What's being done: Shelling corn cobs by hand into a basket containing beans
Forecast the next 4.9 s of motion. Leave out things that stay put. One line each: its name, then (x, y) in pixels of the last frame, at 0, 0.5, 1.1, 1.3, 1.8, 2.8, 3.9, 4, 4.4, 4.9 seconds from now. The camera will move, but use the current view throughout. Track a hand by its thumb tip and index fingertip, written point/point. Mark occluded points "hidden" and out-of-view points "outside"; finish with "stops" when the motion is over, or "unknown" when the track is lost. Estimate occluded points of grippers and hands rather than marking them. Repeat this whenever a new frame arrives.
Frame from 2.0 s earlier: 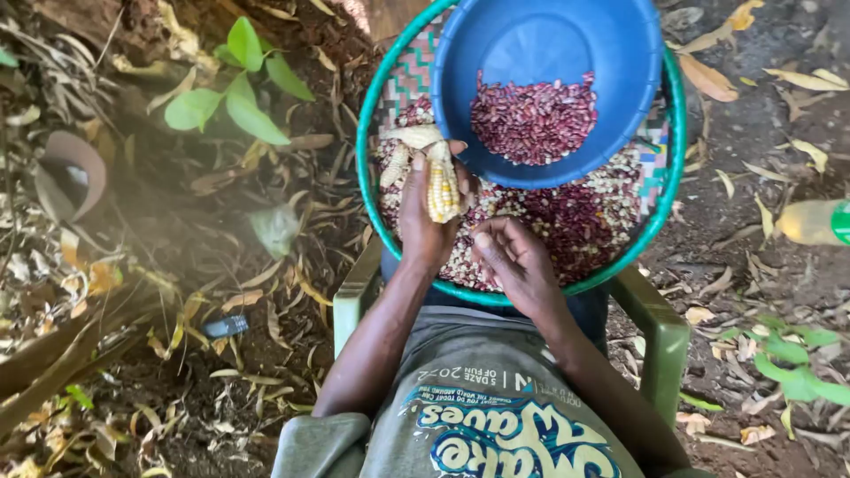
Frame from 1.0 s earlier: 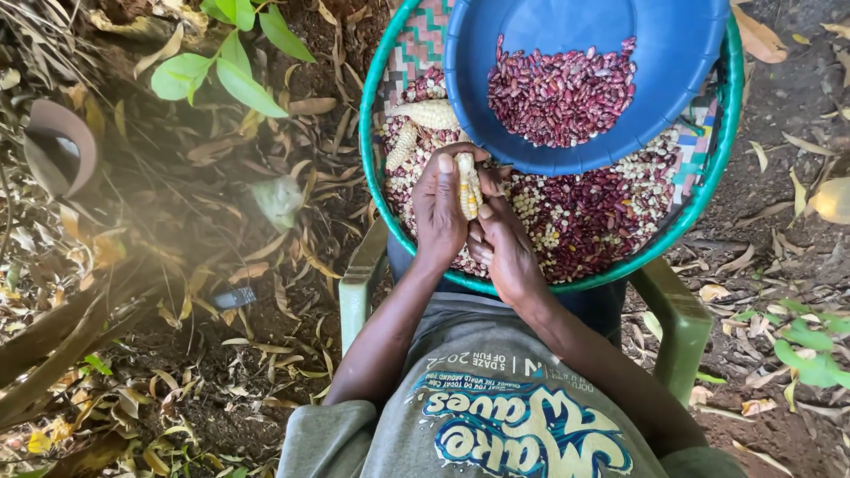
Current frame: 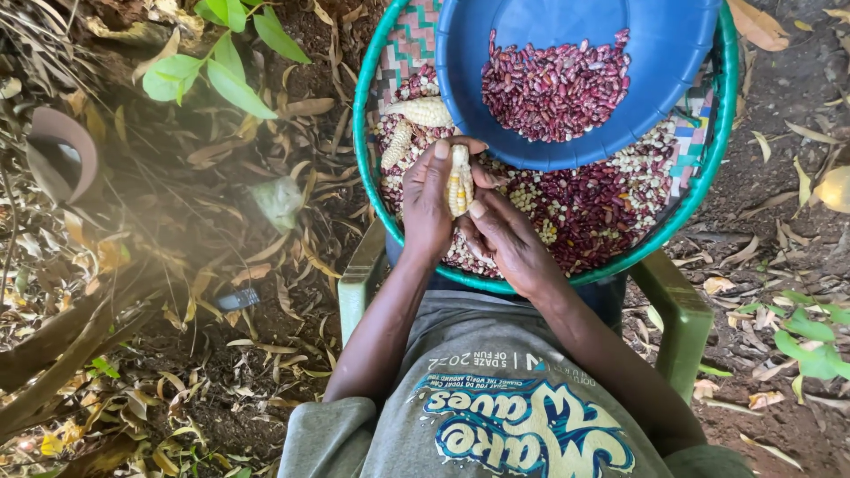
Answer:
partly shelled corn cob with white and yellow kernels: (460, 182) (473, 188) (474, 189) (485, 184) (456, 185) (472, 189) (459, 190) (462, 190) (470, 193) (468, 193)
left hand: (439, 145)/(481, 142) (461, 162)/(489, 154) (467, 166)/(493, 156) (483, 179)/(500, 162) (428, 154)/(467, 145) (454, 169)/(484, 151) (431, 172)/(467, 158) (435, 171)/(469, 159) (446, 170)/(473, 157) (449, 166)/(478, 158)
right hand: (475, 208)/(448, 195) (474, 216)/(461, 207) (483, 215)/(461, 210) (486, 209)/(467, 210) (474, 209)/(454, 182) (486, 214)/(465, 216) (479, 211)/(457, 199) (480, 211)/(456, 198) (482, 210)/(457, 182) (478, 211)/(455, 188)

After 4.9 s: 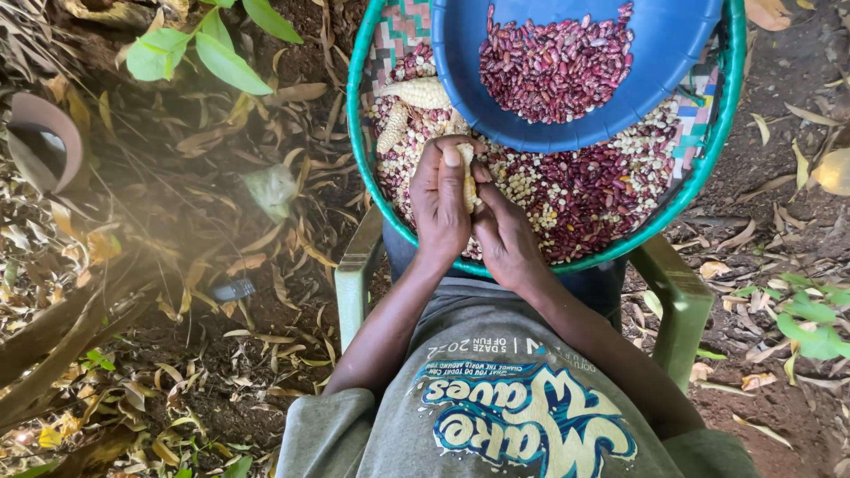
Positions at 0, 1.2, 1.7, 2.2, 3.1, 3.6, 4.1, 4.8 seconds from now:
partly shelled corn cob with white and yellow kernels: (467, 177) (469, 176) (473, 179) (479, 178) (482, 177) (459, 181) (467, 180) (483, 206)
left hand: (448, 149)/(478, 140) (453, 147)/(486, 142) (460, 155)/(492, 147) (469, 156)/(500, 148) (470, 163)/(504, 152) (425, 151)/(470, 133) (450, 181)/(464, 146) (446, 202)/(447, 174)
right hand: (478, 196)/(454, 172) (484, 202)/(457, 172) (486, 198)/(456, 183) (487, 196)/(459, 197) (488, 198)/(460, 198) (478, 217)/(466, 197) (482, 207)/(475, 175) (499, 194)/(464, 158)

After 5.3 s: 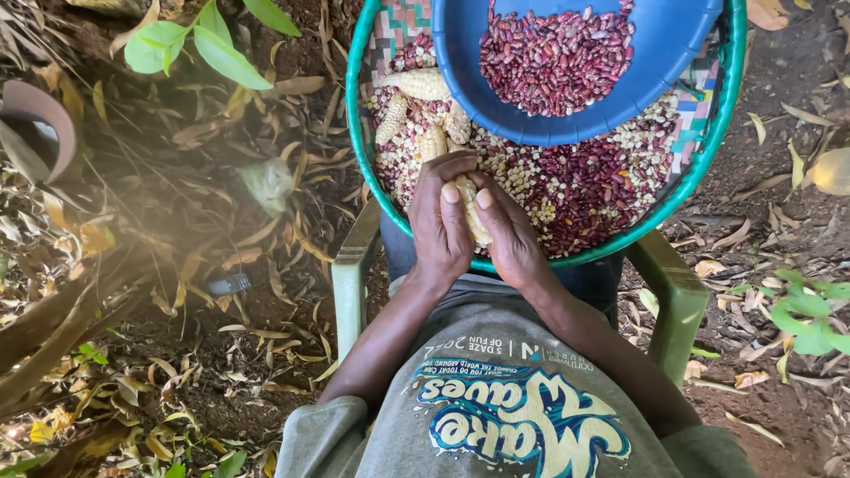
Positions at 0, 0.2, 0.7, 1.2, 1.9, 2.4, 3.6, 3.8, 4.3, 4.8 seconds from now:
left hand: (449, 194)/(475, 163) (455, 205)/(478, 174) (448, 194)/(476, 172) (451, 182)/(479, 173) (450, 175)/(478, 173) (434, 171)/(461, 169) (445, 180)/(479, 175) (465, 189)/(482, 185) (453, 177)/(474, 181) (455, 178)/(478, 183)
right hand: (477, 192)/(457, 164) (489, 193)/(458, 174) (483, 188)/(455, 169) (477, 198)/(457, 166) (489, 183)/(466, 159) (484, 199)/(457, 175) (474, 180)/(445, 170) (495, 179)/(462, 167) (479, 185)/(454, 153) (504, 180)/(455, 165)

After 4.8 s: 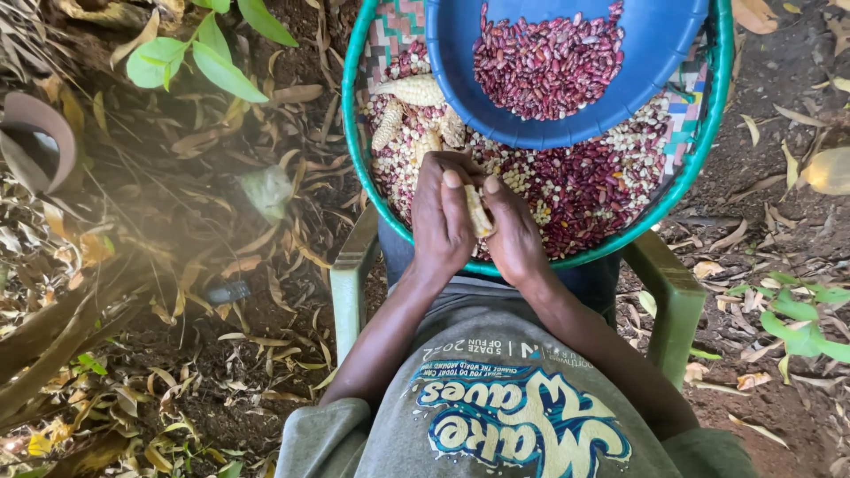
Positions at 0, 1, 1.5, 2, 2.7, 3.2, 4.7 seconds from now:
partly shelled corn cob with white and yellow kernels: (477, 210) (477, 205) (484, 210) (482, 205) (487, 199) (479, 197) (494, 204)
left hand: (447, 179)/(471, 184) (447, 170)/(479, 178) (448, 164)/(486, 178) (446, 168)/(486, 175) (451, 156)/(491, 165) (438, 154)/(478, 160) (471, 188)/(494, 191)
right hand: (497, 181)/(449, 167) (491, 205)/(469, 170) (512, 194)/(472, 171) (488, 191)/(474, 184) (502, 188)/(487, 171) (504, 205)/(477, 199) (503, 198)/(487, 164)

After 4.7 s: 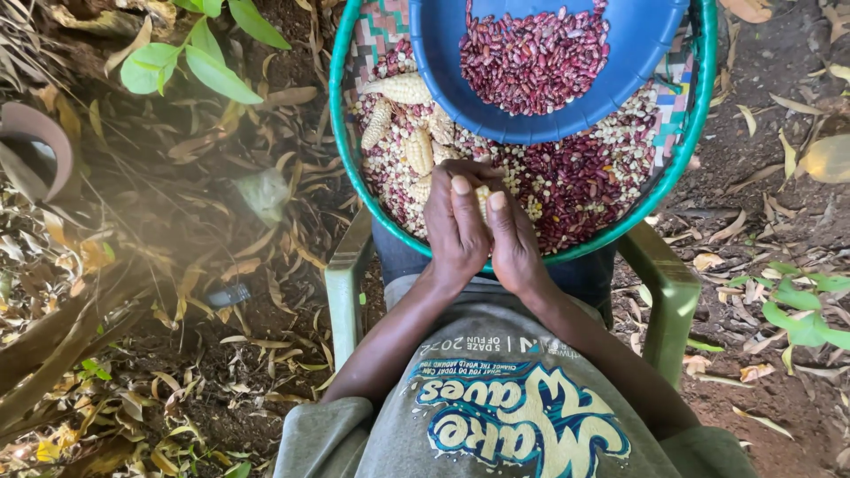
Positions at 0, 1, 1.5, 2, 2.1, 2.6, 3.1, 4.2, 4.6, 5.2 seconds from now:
partly shelled corn cob with white and yellow kernels: (483, 202) (485, 208) (473, 200) (466, 202) (464, 204) (461, 201) (458, 195) (462, 203) (479, 203) (491, 211)
left hand: (458, 186)/(483, 188) (467, 198)/(480, 197) (446, 185)/(471, 185) (431, 170)/(461, 178) (430, 175)/(458, 180) (419, 164)/(456, 170) (422, 158)/(462, 166) (429, 159)/(459, 171) (455, 175)/(469, 183) (479, 208)/(489, 197)
right hand: (493, 195)/(477, 162) (496, 216)/(492, 184) (493, 197)/(466, 167) (479, 203)/(462, 170) (485, 201)/(460, 178) (479, 211)/(459, 188) (485, 207)/(463, 191) (501, 206)/(477, 190) (488, 211)/(469, 188) (508, 213)/(492, 188)

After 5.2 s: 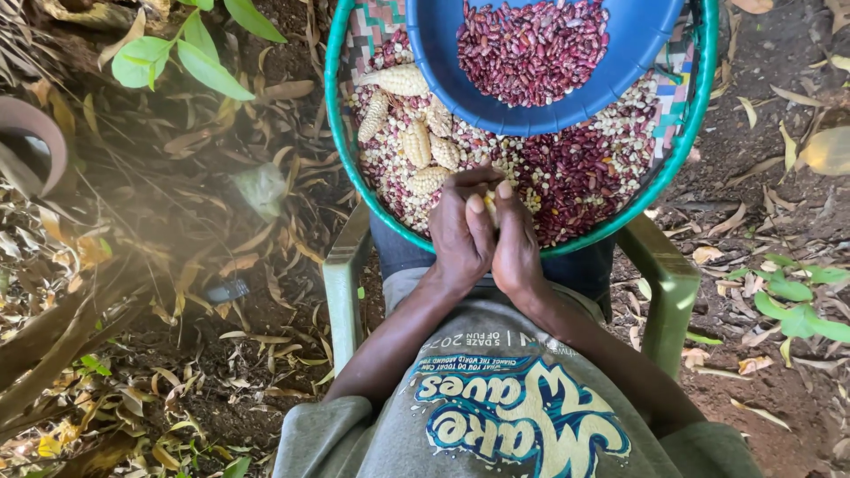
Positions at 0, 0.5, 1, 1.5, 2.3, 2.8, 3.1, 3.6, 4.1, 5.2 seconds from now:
partly shelled corn cob with white and yellow kernels: (490, 204) (488, 205) (486, 206) (484, 207) (449, 201) (360, 174) (363, 174) (362, 172) (326, 167) (296, 169)
left hand: (478, 201)/(488, 190) (481, 195)/(493, 193) (469, 189)/(494, 187) (462, 186)/(482, 191) (399, 176)/(445, 160) (305, 150)/(356, 143) (307, 149)/(358, 143) (306, 151)/(358, 140) (269, 141)/(315, 137) (239, 142)/(291, 141)
right hand: (507, 207)/(491, 182) (496, 198)/(467, 194) (500, 192)/(470, 186) (500, 184)/(475, 179) (495, 192)/(466, 178) (497, 188)/(488, 172) (462, 232)/(454, 202) (532, 202)/(526, 188) (483, 195)/(476, 185) (408, 131)/(360, 108)

